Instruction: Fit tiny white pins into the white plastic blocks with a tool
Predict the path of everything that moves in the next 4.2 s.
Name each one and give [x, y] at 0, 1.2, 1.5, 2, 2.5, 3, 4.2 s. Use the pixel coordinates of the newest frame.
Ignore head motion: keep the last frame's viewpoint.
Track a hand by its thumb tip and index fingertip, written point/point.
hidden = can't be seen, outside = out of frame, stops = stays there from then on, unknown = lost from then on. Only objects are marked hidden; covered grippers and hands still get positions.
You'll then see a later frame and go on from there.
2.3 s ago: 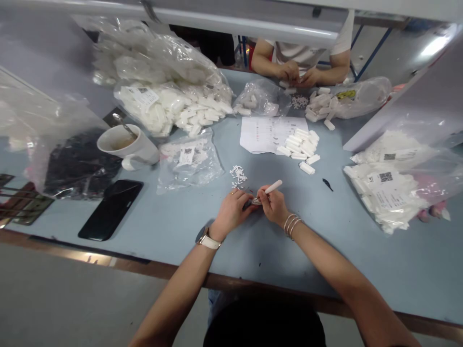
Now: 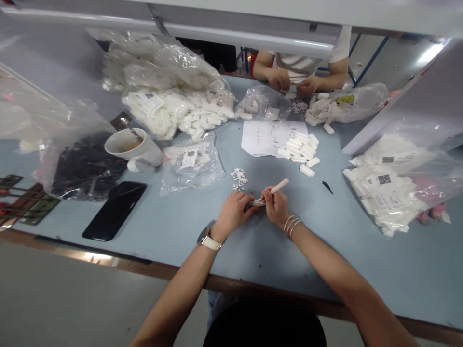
white-handled pin tool: [276, 188] [267, 193] [267, 192] [277, 187] [270, 191] [274, 191] [269, 189]

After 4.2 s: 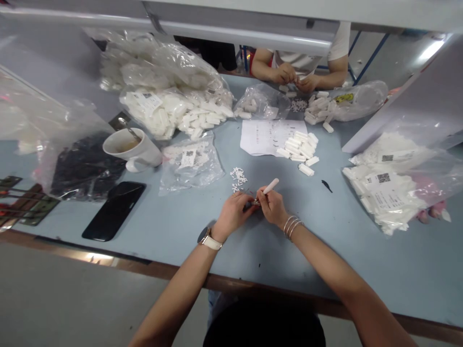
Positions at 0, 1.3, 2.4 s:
white-handled pin tool: [268, 188] [292, 176] hidden
white plastic block: [255, 202] [260, 202] [286, 163]
left hand: [256, 204]/[253, 204] [254, 204]/[255, 200] [265, 173]/[267, 159]
right hand: [259, 192]/[256, 197] [288, 171]/[282, 180] unknown

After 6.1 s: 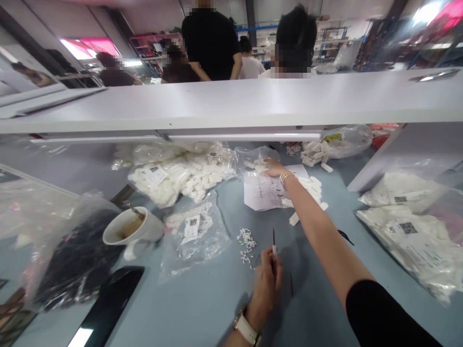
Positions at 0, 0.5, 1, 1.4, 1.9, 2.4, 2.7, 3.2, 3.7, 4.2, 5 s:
white-handled pin tool: [275, 253] [275, 253] [275, 251] [266, 255] [257, 248] [270, 242] [292, 251] [322, 251] [307, 281] [297, 284] [287, 277]
white plastic block: hidden hidden hidden [282, 248] [285, 227] [285, 266] [285, 266] [279, 265] [262, 253] [268, 256] [266, 264]
white plastic block: hidden hidden hidden [305, 260] [299, 243] [314, 267] stops
left hand: [278, 258]/[278, 253] [280, 259]/[280, 254] [279, 258]/[278, 252] [272, 262]/[269, 253] [267, 256]/[261, 248] [273, 257]/[272, 245] [282, 264]/[282, 249] [276, 263]/[276, 261] [261, 250]/[251, 240] [262, 256]/[254, 244] [250, 263]/[250, 269]

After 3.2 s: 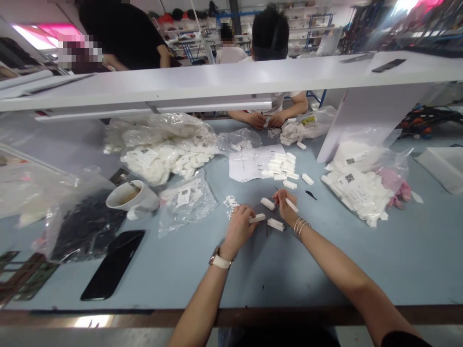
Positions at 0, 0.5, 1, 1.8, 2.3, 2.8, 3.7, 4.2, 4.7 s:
white-handled pin tool: [289, 202] [273, 220] [267, 224] [263, 227] [262, 228] [263, 229] [263, 230] [263, 226] [263, 226]
white plastic block: [257, 218] [240, 205] [244, 206] [246, 218] stops
left hand: [255, 219]/[255, 217] [241, 206]/[231, 197] [241, 209]/[234, 200] [234, 221]/[235, 225] [238, 216]/[239, 219] [239, 216]/[241, 219] [242, 220]/[242, 216] [234, 218]/[235, 220] [237, 217]/[239, 219]
right hand: [280, 190]/[275, 201] [263, 206]/[257, 223] [251, 218]/[259, 219] [251, 222]/[253, 223] [252, 221]/[251, 224] [252, 220]/[250, 223] [252, 219]/[252, 226] [253, 220]/[254, 222] [253, 220]/[254, 222]

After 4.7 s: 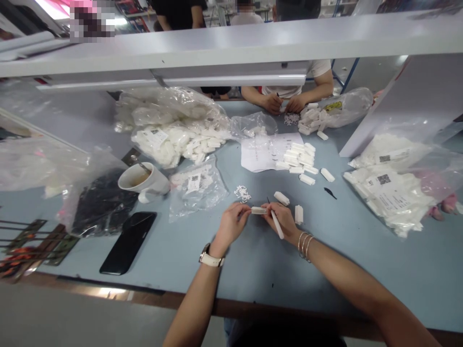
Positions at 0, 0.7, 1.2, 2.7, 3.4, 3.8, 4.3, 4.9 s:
left hand: [249, 210]/[251, 212] [253, 210]/[256, 212] [254, 214]/[256, 209] [251, 210]/[253, 210] [255, 211]/[252, 207] [240, 209]/[241, 211] [243, 208]/[246, 212] [252, 209]/[254, 209]

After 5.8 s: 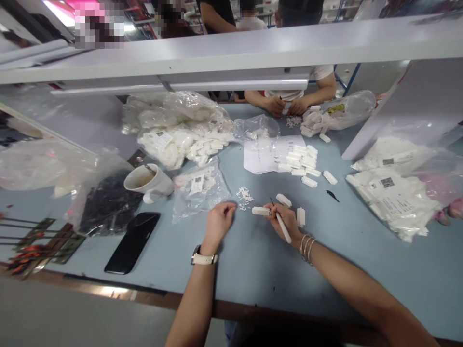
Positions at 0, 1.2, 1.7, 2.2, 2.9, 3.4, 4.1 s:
left hand: [234, 207]/[236, 208] [255, 213]/[256, 216] [255, 213]/[255, 216] [258, 212]/[254, 208] [235, 206]/[237, 206] [241, 209]/[244, 210] [256, 213]/[258, 213]

